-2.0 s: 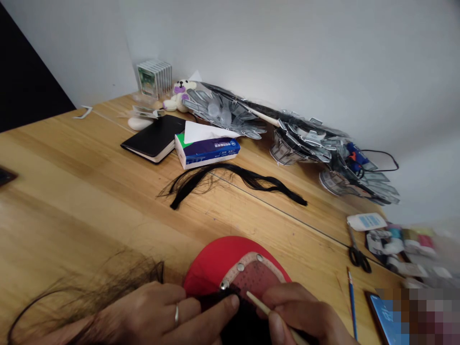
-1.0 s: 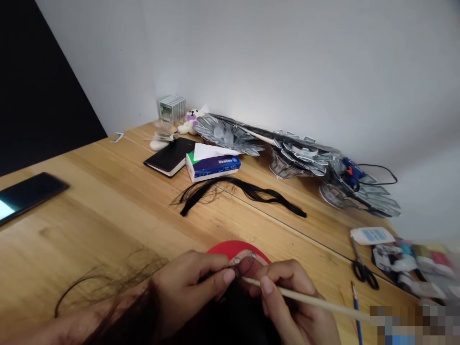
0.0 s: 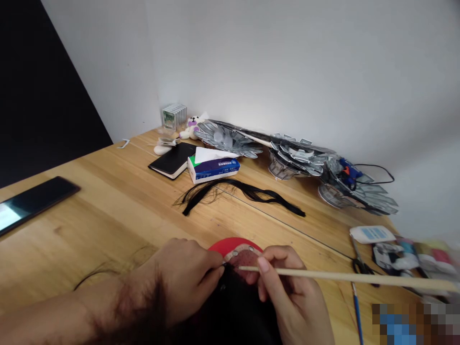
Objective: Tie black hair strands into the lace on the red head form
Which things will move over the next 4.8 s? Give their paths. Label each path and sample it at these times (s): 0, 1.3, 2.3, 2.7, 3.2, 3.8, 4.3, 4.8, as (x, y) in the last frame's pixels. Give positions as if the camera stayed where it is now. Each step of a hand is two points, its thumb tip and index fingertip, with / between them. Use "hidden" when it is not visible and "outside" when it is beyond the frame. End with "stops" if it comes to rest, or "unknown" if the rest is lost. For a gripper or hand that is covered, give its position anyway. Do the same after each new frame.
long wooden ventilating needle: (334, 276) (334, 271) (334, 272) (335, 274) (334, 274) (330, 267) stops
small bunch of black hair strands: (224, 265) (222, 265) (230, 267) (237, 260) (238, 257) (232, 263) stops
left hand: (216, 263)/(209, 284) (218, 266)/(202, 283) (244, 267)/(200, 278) (259, 262)/(205, 275) (253, 259)/(206, 268) (227, 262)/(208, 280) (221, 269)/(212, 290) (219, 263)/(220, 282)

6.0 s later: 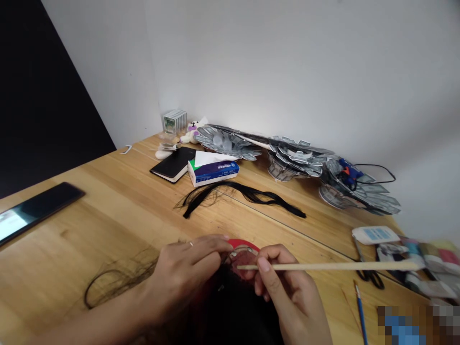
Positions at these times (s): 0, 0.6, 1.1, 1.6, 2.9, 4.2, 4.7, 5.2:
long wooden ventilating needle: (326, 266) (326, 267) (331, 275) (334, 280) (333, 278) (322, 266) stops
small bunch of black hair strands: (221, 257) (217, 234) (226, 253) (234, 255) (234, 253) (198, 270) (195, 248) (191, 224)
left hand: (218, 256)/(222, 268) (218, 237)/(215, 247) (230, 250)/(212, 270) (232, 257)/(229, 278) (233, 253)/(231, 277) (195, 272)/(177, 294) unknown
right hand: (257, 253)/(250, 274) (257, 254)/(250, 273) (256, 256)/(250, 274) (256, 255)/(252, 272) (255, 255)/(243, 266) (258, 250)/(248, 266) (258, 251)/(249, 270) (257, 252)/(250, 275)

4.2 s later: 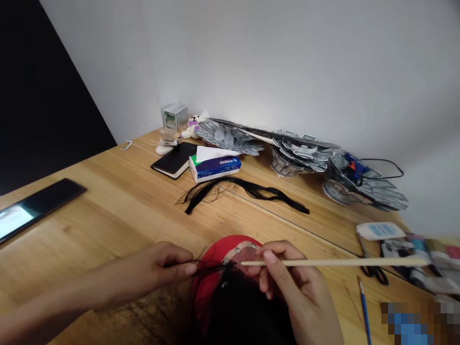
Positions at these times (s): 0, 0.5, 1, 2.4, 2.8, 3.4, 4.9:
long wooden ventilating needle: (331, 263) (329, 261) (329, 263) (350, 299) (349, 300) (340, 302) (333, 319)
small bunch of black hair strands: (201, 265) (197, 244) (193, 219) (260, 241) (254, 243) (247, 239) (233, 202)
right hand: (263, 246)/(252, 262) (262, 247)/(253, 266) (262, 248)/(254, 271) (249, 249)/(245, 256) (250, 256)/(244, 263) (248, 253)/(242, 260) (244, 259)/(240, 271)

